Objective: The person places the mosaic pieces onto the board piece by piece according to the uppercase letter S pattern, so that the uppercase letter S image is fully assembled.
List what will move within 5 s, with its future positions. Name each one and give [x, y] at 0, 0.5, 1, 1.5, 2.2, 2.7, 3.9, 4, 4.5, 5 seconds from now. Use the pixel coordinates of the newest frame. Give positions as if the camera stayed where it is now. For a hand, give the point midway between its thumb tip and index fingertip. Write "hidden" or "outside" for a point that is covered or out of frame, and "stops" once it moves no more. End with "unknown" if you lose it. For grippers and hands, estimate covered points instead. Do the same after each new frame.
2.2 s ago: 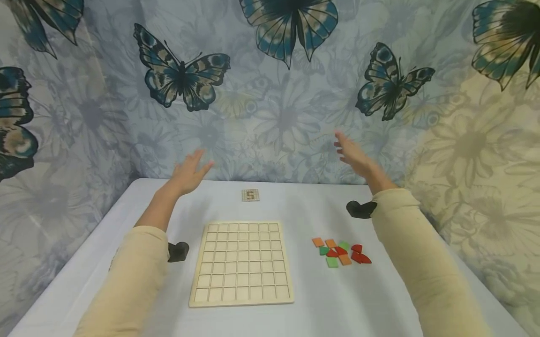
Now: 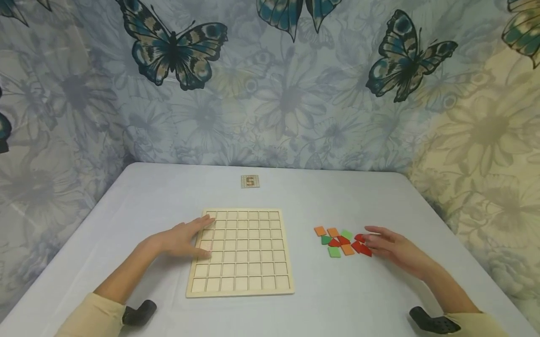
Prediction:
wooden grid board: [241, 250] [241, 250] [241, 250] [246, 250] [262, 251] stops
red quarter-circle mosaic piece: [366, 252] [366, 252] [367, 249] [363, 240] [341, 223] [324, 218] [283, 218] [280, 218] [274, 221] [271, 224]
left hand: [219, 236] [219, 237] [214, 239] [217, 241] [232, 242] [231, 241] unknown
right hand: [376, 234] [370, 244] [369, 247] [368, 243] [346, 222] [330, 217] [289, 216] [287, 217] [280, 220] [279, 222]

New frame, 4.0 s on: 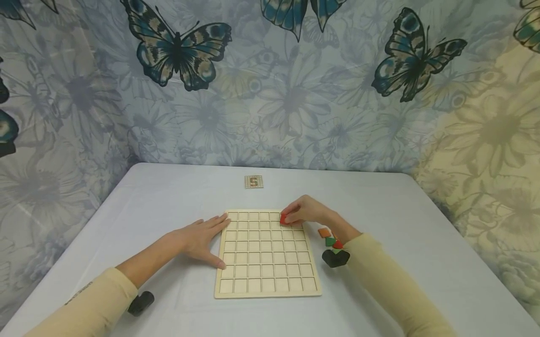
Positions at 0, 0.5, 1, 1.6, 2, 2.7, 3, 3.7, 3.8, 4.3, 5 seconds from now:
red quarter-circle mosaic piece: [284, 219] [278, 222] stops
right hand: [291, 218] [284, 221] [283, 223] [283, 214] [301, 200] [321, 208] [325, 219] [326, 230] [326, 230] [327, 227] [328, 223]

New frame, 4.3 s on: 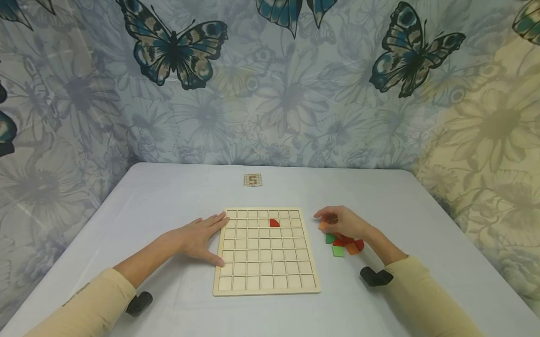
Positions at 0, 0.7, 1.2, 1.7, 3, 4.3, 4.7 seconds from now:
orange square mosaic piece: [324, 227] [324, 220] [318, 211] [304, 208] [268, 213] [264, 218] [265, 220]
right hand: [326, 225] [327, 220] [321, 208] [309, 206] [270, 210] stops

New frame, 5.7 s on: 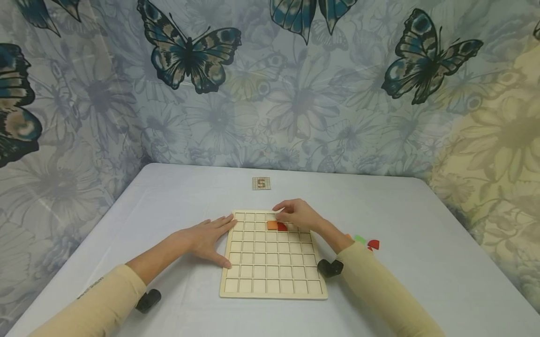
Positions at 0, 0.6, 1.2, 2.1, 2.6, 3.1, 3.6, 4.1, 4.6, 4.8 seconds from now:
red quarter-circle mosaic piece: [374, 244] [374, 244] [374, 244] [374, 244] [374, 244] [374, 244] [374, 242] [375, 241] [367, 225] [354, 221]
right hand: [282, 214] [287, 207] [313, 196] [359, 207] [377, 218] [380, 233] [380, 240] [380, 241] [372, 227] [360, 222]

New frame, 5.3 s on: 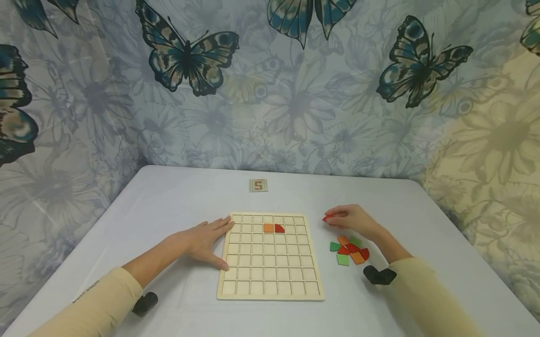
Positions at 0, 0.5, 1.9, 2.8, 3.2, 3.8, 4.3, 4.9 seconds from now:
red quarter-circle mosaic piece: [328, 217] [306, 218] [263, 218] [258, 224] stops
right hand: [334, 219] [312, 217] [268, 217] [262, 221] stops

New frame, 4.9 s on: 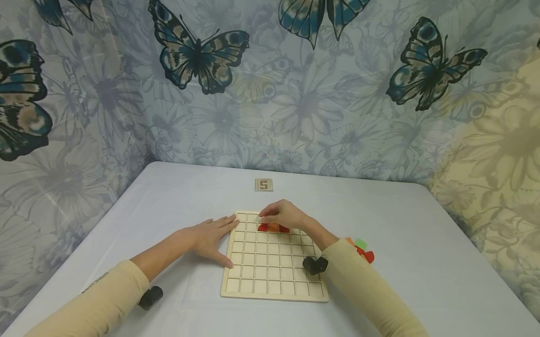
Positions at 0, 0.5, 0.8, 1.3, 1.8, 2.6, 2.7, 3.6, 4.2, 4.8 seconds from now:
right hand: [267, 220] [267, 219] [267, 218] [285, 200] [314, 196] [349, 207] [353, 210] [365, 232] [366, 241] [366, 242]

